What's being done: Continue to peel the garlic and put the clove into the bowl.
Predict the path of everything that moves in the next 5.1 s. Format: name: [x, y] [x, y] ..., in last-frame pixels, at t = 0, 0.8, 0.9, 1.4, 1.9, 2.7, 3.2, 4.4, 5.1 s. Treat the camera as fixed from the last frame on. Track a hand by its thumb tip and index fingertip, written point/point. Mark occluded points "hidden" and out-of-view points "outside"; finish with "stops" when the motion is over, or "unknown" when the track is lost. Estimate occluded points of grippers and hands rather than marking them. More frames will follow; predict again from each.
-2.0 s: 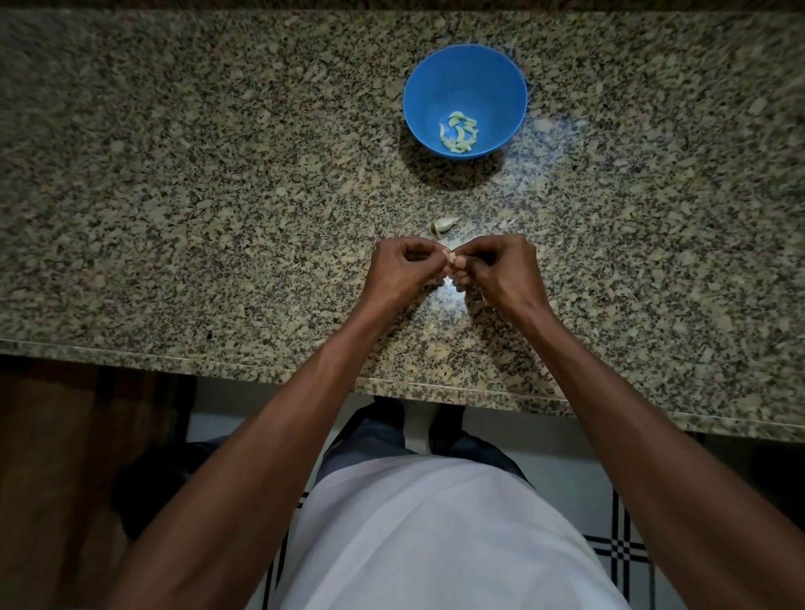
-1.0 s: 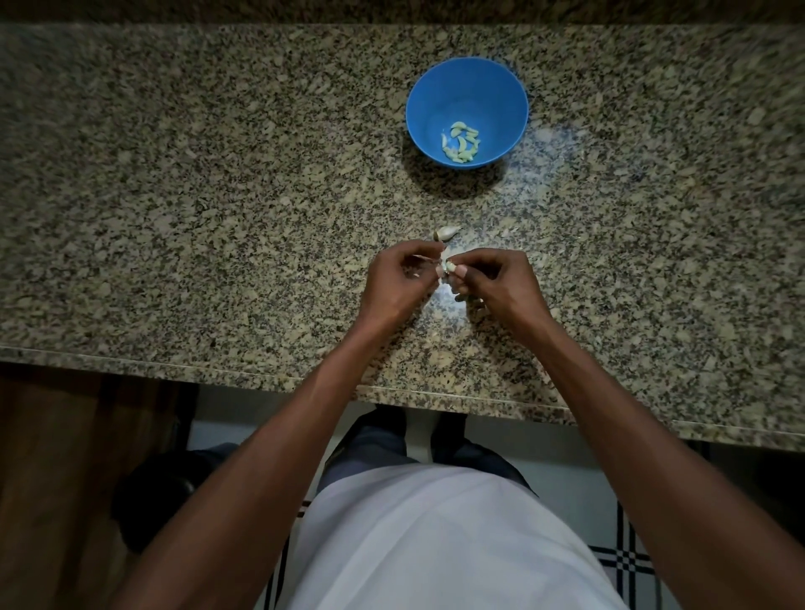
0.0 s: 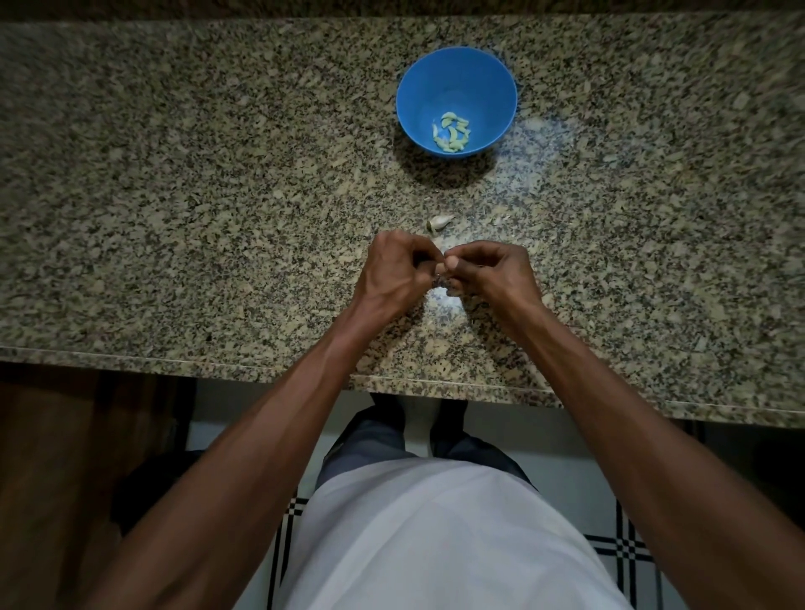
small garlic clove: [445, 263] [444, 262] [451, 267] [461, 261] [453, 258] [445, 259] [450, 253] [449, 253] [460, 249]
left hand: [427, 259]/[438, 258] [438, 258]/[433, 259] [428, 250]/[426, 247] [425, 262]/[430, 253] [437, 251]/[444, 244] [429, 254]/[433, 259] [441, 253]/[443, 253] [445, 257]/[441, 254] [426, 265]/[430, 256]
right hand: [451, 263]/[452, 258] [448, 269]/[447, 258] [455, 271]/[454, 260] [468, 273]/[459, 258] [461, 263]/[455, 259] [452, 268]/[450, 263] [458, 268]/[449, 255] [453, 261]/[454, 259] [464, 259]/[464, 256]

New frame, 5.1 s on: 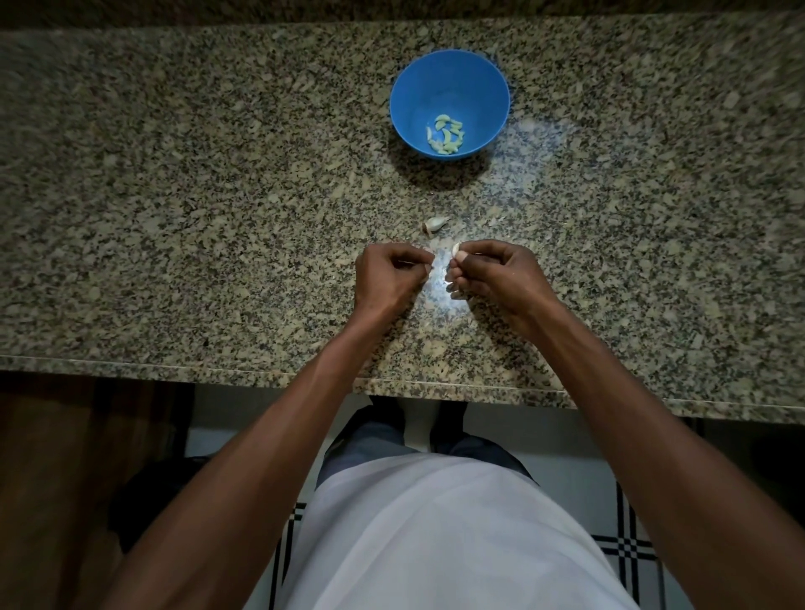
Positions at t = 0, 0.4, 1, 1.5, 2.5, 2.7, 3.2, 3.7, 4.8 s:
small garlic clove: [455, 250] [448, 258] [447, 245] [444, 260] [449, 250] [449, 242] [451, 244] [440, 253] [525, 207]
left hand: [422, 267]/[426, 258] [438, 264]/[439, 234] [436, 245]/[439, 243] [437, 268]/[438, 270] [450, 244]/[443, 246] [442, 243]/[445, 248] [448, 250]/[442, 249] [438, 256]/[429, 255] [389, 252]/[383, 243]
right hand: [460, 261]/[460, 257] [458, 261]/[451, 261] [454, 246]/[452, 245] [458, 260]/[447, 261] [453, 249]/[452, 240] [452, 249]/[449, 236] [452, 254]/[451, 238] [445, 262]/[460, 223] [470, 230]/[474, 230]

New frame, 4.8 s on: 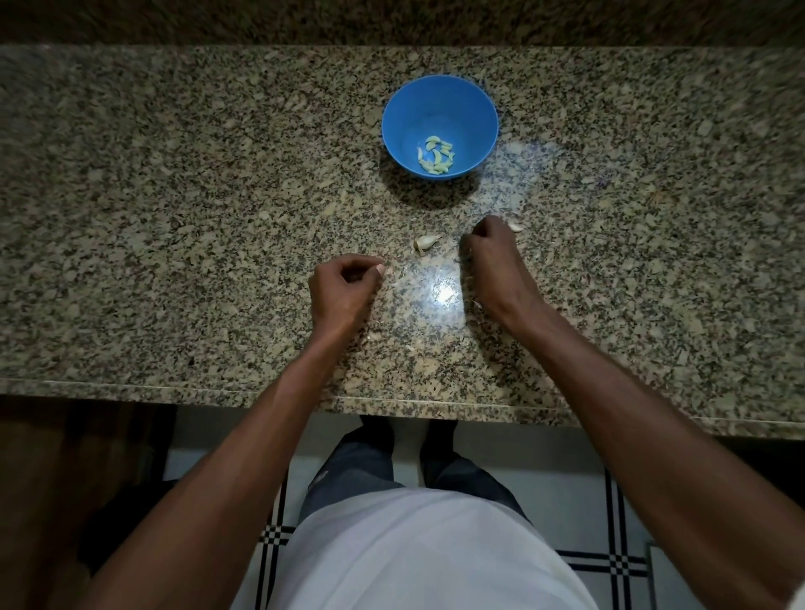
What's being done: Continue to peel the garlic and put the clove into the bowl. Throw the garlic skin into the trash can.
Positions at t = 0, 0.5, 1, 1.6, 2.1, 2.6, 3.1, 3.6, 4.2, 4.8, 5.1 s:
large garlic clove: [426, 243] [425, 243] [435, 227] [462, 230] stops
bunch of garlic skins: hidden hidden hidden [427, 309] [427, 309] [427, 309] [427, 309] [419, 303] [417, 311] [161, 413] [117, 524]
left hand: [380, 270]/[375, 261] [365, 281]/[361, 268] [362, 272]/[361, 258] [354, 307]/[365, 299] [322, 323]/[335, 287] [373, 366]/[365, 325] [376, 359]/[364, 314] [381, 342]/[384, 321] [382, 336]/[380, 342] [44, 507]/[35, 504] outside
right hand: [461, 249]/[465, 248] [421, 249]/[417, 237] [431, 220]/[428, 207] [477, 286]/[473, 277] [450, 306]/[450, 300] [424, 354]/[425, 343] [468, 357]/[455, 358] [392, 339]/[387, 322] [402, 337]/[398, 346] [2, 499]/[1, 517] outside

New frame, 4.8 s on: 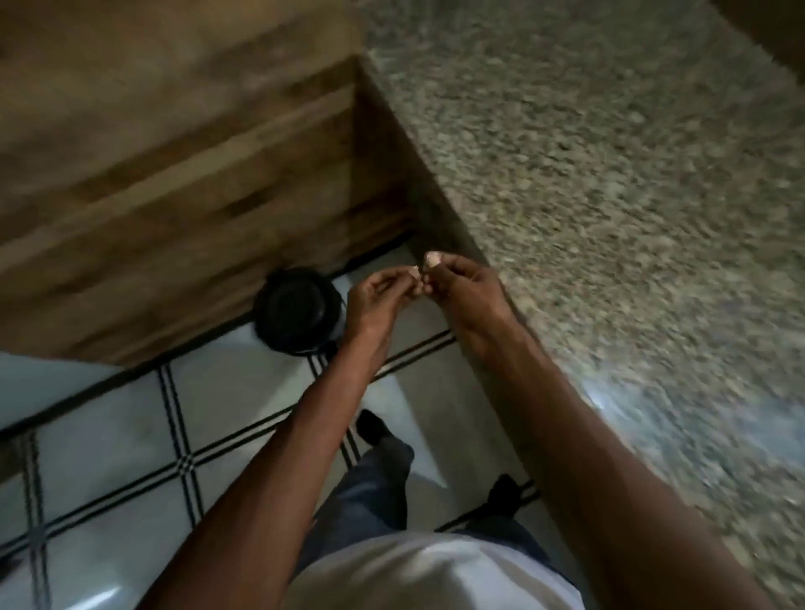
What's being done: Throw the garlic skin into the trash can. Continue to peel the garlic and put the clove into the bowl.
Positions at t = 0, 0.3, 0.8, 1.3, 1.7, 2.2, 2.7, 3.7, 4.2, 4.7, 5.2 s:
bunch of garlic skins: [421, 275] [318, 294] [296, 329] [321, 343] hidden hidden hidden hidden hidden hidden hidden
left hand: [413, 282]/[415, 277] [262, 288]/[263, 282] [222, 317]/[219, 313] [271, 323]/[271, 322] [272, 309]/[281, 314] [275, 277]/[284, 273] [597, 291]/[609, 287] outside outside outside outside
right hand: [425, 259]/[418, 270] [278, 266]/[270, 272] [229, 293]/[229, 299] [278, 318]/[281, 314] [283, 310]/[286, 303] [311, 250]/[315, 249] [739, 382]/[738, 365] outside outside outside outside

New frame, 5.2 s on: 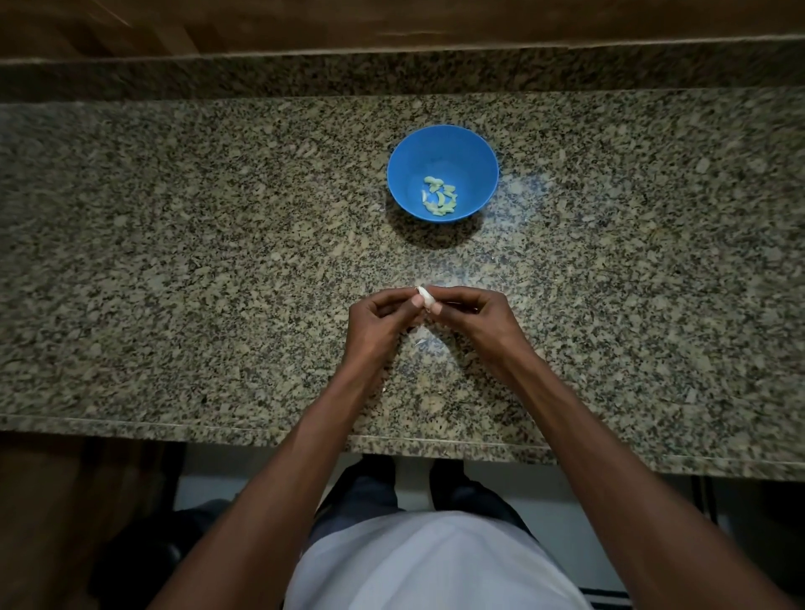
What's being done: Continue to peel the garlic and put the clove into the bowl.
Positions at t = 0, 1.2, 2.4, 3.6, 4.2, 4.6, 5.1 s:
large garlic clove: [426, 297] [424, 315] [428, 325] [426, 314] [425, 306] [425, 302] [425, 299]
left hand: [421, 302]/[419, 294] [428, 322]/[419, 314] [431, 314]/[421, 314] [429, 317]/[419, 309] [422, 310]/[420, 308] stops
right hand: [432, 308]/[430, 292] [423, 329]/[429, 315] [428, 322]/[431, 312] [424, 317]/[430, 306] [424, 308]/[430, 299] stops

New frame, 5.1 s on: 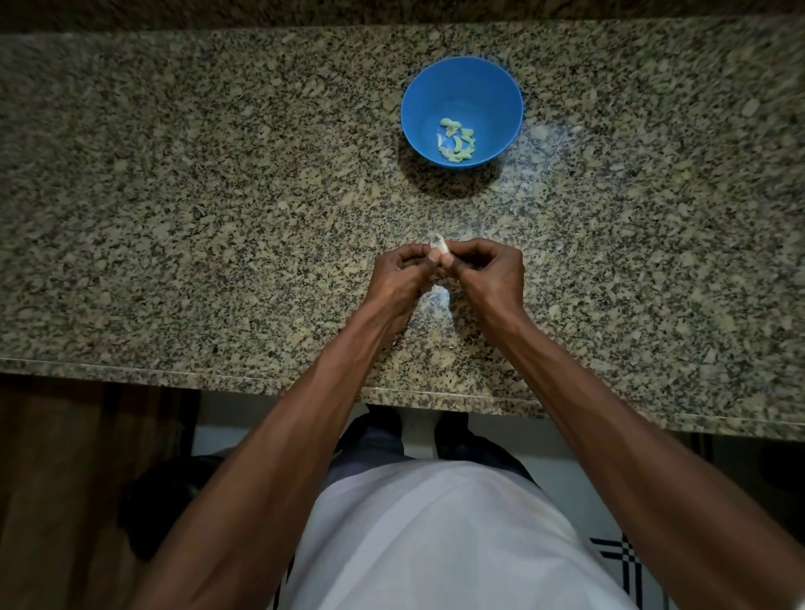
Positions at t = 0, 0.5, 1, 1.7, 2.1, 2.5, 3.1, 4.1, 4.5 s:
left hand: [440, 259]/[437, 261] [440, 247]/[440, 253] [435, 263]/[440, 259] [439, 263]/[436, 264] [440, 253]/[438, 242] [440, 247]/[440, 247] [450, 235]/[439, 239] [429, 244]/[428, 241] [433, 251]/[433, 255]
right hand: [437, 257]/[448, 249] [443, 254]/[447, 246] [436, 260]/[444, 250] [450, 262]/[451, 252] [453, 254]/[445, 247] [449, 254]/[445, 250] [447, 247]/[447, 246] [439, 252]/[446, 239] [436, 255]/[443, 244]

